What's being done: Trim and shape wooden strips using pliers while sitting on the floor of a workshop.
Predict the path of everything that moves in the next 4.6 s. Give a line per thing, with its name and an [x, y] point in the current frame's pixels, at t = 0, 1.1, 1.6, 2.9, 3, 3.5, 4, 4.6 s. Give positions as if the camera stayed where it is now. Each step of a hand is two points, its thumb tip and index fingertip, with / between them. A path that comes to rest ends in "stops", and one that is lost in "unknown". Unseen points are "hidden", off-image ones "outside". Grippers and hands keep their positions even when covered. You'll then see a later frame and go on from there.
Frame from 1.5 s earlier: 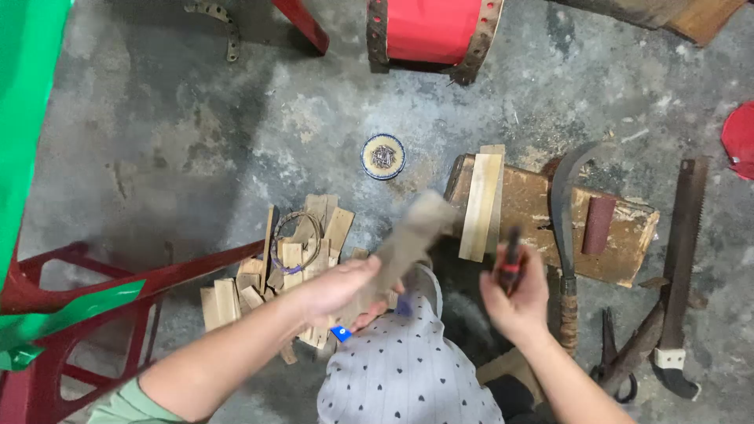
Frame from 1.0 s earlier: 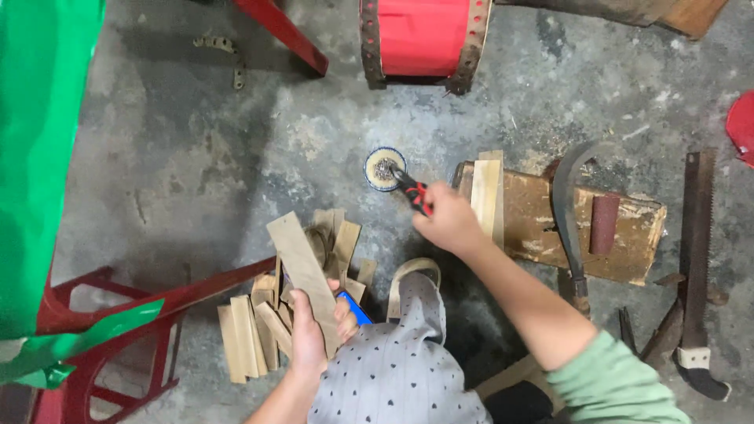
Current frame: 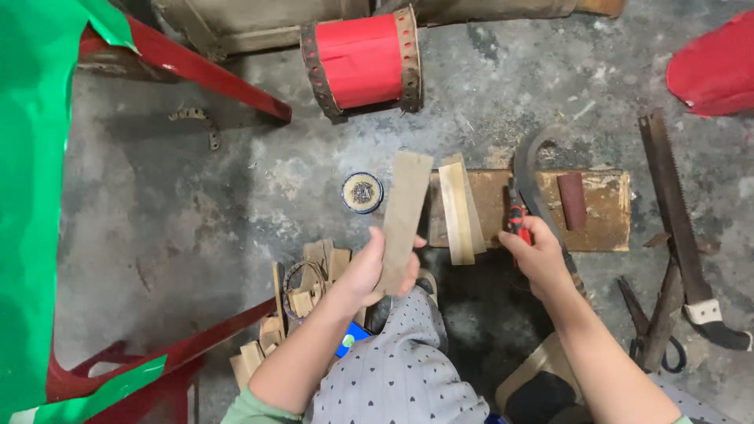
weathered flat wooden strip: [403, 221] [436, 221] [406, 235] [363, 246] [364, 246] [372, 246] [390, 252] [395, 253]
red and black pliers: [518, 220] [512, 244] [517, 225] [502, 246] [502, 246] [518, 222] [502, 220] [503, 219]
left hand: [366, 224]/[424, 240] [405, 225]/[457, 240] [401, 259]/[408, 222] [362, 271]/[333, 230] [363, 271]/[335, 229] [374, 272]/[347, 230] [385, 268]/[367, 235] [389, 266]/[373, 235]
right hand: [502, 236]/[512, 229] [498, 256]/[506, 252] [502, 252]/[512, 240] [498, 274]/[505, 259] [499, 274]/[504, 259] [493, 256]/[489, 248] [472, 256]/[477, 246] [474, 254]/[482, 258]

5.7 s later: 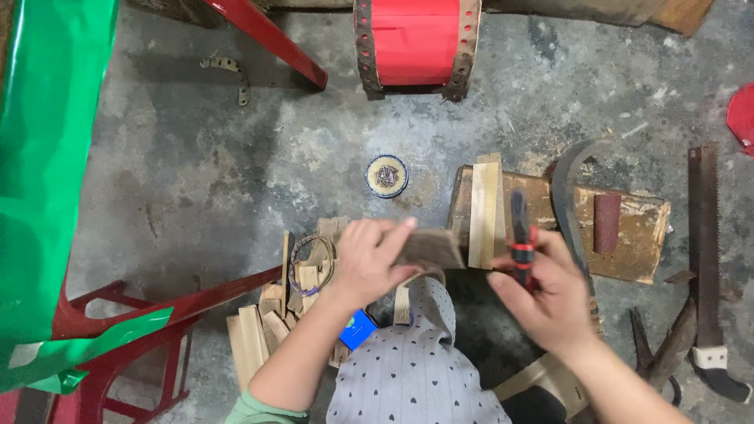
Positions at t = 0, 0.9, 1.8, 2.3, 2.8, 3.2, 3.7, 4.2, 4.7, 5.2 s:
weathered flat wooden strip: [406, 245] [378, 260] [390, 270] [397, 272] [388, 256] [374, 260] [376, 264] [384, 272] [395, 285] [397, 286]
red and black pliers: [522, 245] [514, 273] [519, 272] [525, 275] [545, 295] [551, 298] [533, 295] [522, 289] stops
left hand: [429, 256]/[410, 224] [403, 293]/[404, 235] [405, 303]/[416, 246] [413, 303]/[424, 247] [415, 288]/[415, 235] [404, 292]/[405, 235] [407, 302]/[408, 241] [407, 310]/[409, 247] [407, 315]/[423, 257] [409, 310]/[432, 262]
right hand: [495, 279]/[494, 262] [521, 292]/[536, 285] [554, 270]/[559, 284] [547, 283]/[573, 288] [556, 319]/[580, 322] [565, 321]/[579, 318] [543, 314]/[570, 314] [535, 305]/[564, 308] [551, 284]/[569, 309] [566, 278]/[575, 304]

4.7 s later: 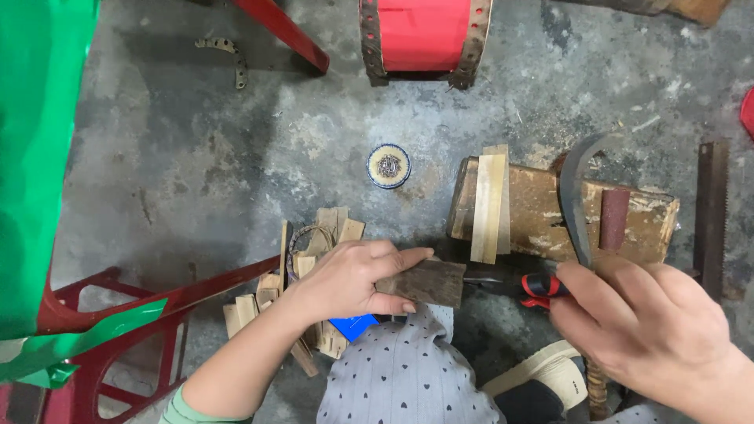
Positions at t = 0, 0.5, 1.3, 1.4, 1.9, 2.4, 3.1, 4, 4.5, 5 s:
weathered flat wooden strip: [398, 279] [401, 281] [399, 282] [400, 282] [398, 280] [398, 281] [398, 283] [406, 258] [344, 206] [350, 216]
red and black pliers: [533, 289] [537, 286] [540, 292] [540, 296] [538, 293] [542, 292] [542, 292] [547, 299] [558, 340] [545, 305]
left hand: [411, 310]/[427, 252] [412, 306]/[437, 256] [409, 310]/[429, 252] [410, 311]/[430, 253] [407, 311]/[428, 251] [411, 311]/[430, 251] [412, 311]/[431, 252] [431, 296]/[445, 238] [378, 226]/[370, 186] [334, 210]/[364, 179]
right hand: [562, 283]/[580, 309] [578, 277]/[587, 305] [572, 303]/[586, 308] [566, 306]/[590, 314] [566, 306]/[588, 314] [574, 304]/[593, 314] [578, 292]/[596, 314] [551, 326]/[542, 270] [561, 362]/[544, 324] [542, 323]/[533, 309]

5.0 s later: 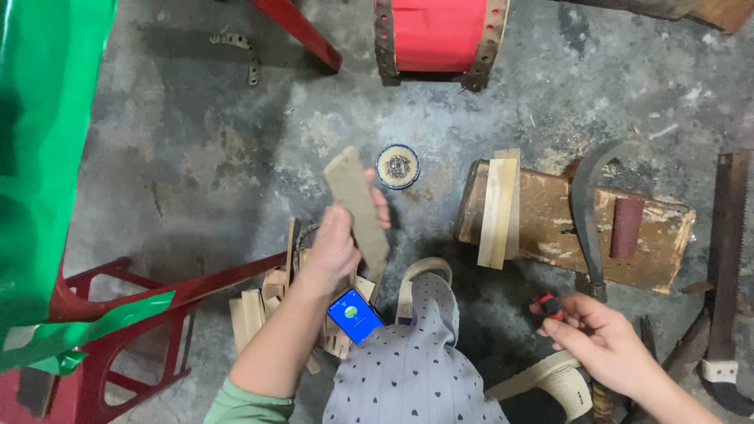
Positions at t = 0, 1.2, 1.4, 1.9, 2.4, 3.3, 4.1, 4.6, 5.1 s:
weathered flat wooden strip: [358, 212] [395, 249] [396, 249] [397, 254] [400, 260] [405, 261] [409, 255] [403, 238] [393, 230]
red and black pliers: [551, 309] [526, 262] [526, 264] [531, 267] [540, 275] [543, 280] [540, 272] [541, 283] [542, 303]
left hand: [342, 205]/[373, 175] [401, 257]/[421, 244] [402, 257]/[422, 244] [409, 264]/[420, 251] [414, 271]/[420, 255] [422, 275]/[423, 252] [425, 268]/[417, 253] [437, 270]/[436, 226] [418, 273]/[418, 211]
right hand: [548, 326]/[539, 312] [541, 284]/[560, 284] [542, 291]/[555, 284] [553, 278]/[572, 293] [569, 276]/[586, 298] [588, 286]/[585, 301] [581, 280]/[575, 286] [551, 313]/[562, 288] [545, 327]/[554, 317]

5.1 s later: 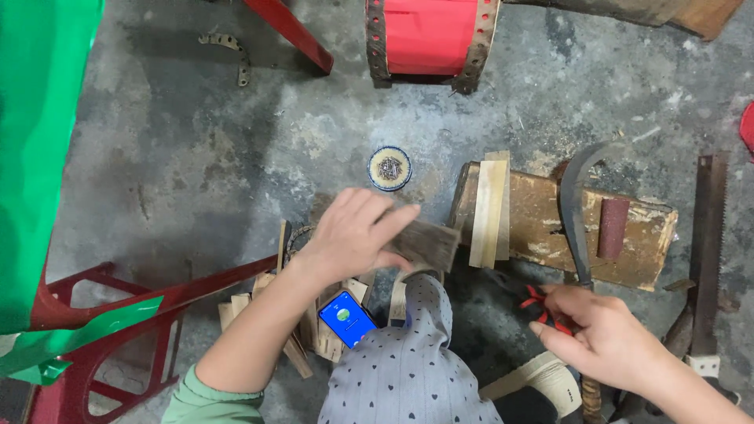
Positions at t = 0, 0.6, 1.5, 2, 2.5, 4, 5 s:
weathered flat wooden strip: [389, 232] [401, 216] [406, 207] [414, 206] [415, 205] [372, 184] [381, 184]
red and black pliers: [535, 303] [547, 272] [521, 305] [511, 306] [507, 308] [483, 264] [470, 259]
left hand: [414, 275]/[413, 213] [398, 230]/[402, 185] [379, 183]/[410, 175] [388, 182]/[421, 175] [386, 182]/[422, 172] [334, 158]/[362, 152] [338, 146]/[373, 150]
right hand: [538, 327]/[547, 317] [537, 292]/[550, 301] [503, 319]/[523, 310] [496, 314]/[513, 302] [493, 311]/[510, 300] [473, 304]/[486, 286] [465, 282]/[470, 240]

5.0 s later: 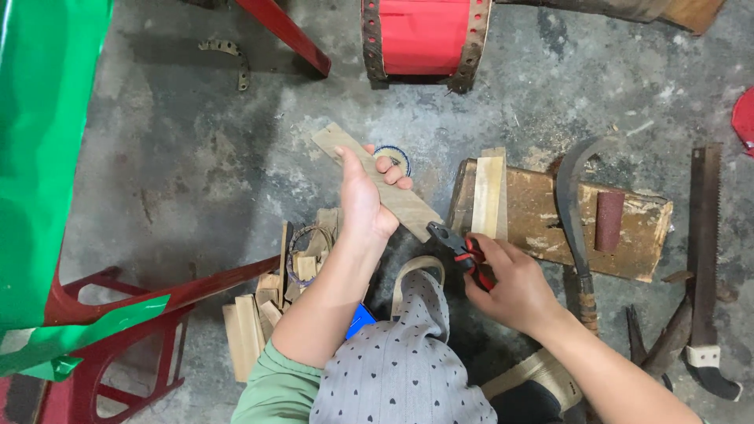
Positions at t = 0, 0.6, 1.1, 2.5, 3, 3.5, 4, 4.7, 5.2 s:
weathered flat wooden strip: [378, 183] [379, 185] [369, 197] [276, 210] [276, 208] [283, 205] [310, 216] [295, 250] [302, 236]
red and black pliers: [468, 254] [471, 255] [460, 259] [492, 224] [409, 188] [433, 192] [588, 240] [624, 279] [630, 287]
left hand: [335, 146]/[369, 149] [338, 143]/[371, 149] [316, 162]/[343, 165] [228, 200]/[254, 186] [241, 193]/[262, 184] [242, 188]/[269, 179] [249, 194]/[286, 184] [258, 237]/[284, 225] [277, 219]/[295, 211]
right hand: [463, 277]/[467, 236] [471, 279]/[472, 238] [459, 274]/[464, 239] [486, 247]/[483, 240] [408, 214]/[415, 200] [429, 221]/[437, 205] [591, 284]/[595, 260] [627, 318]/[630, 297] [629, 321]/[632, 309]

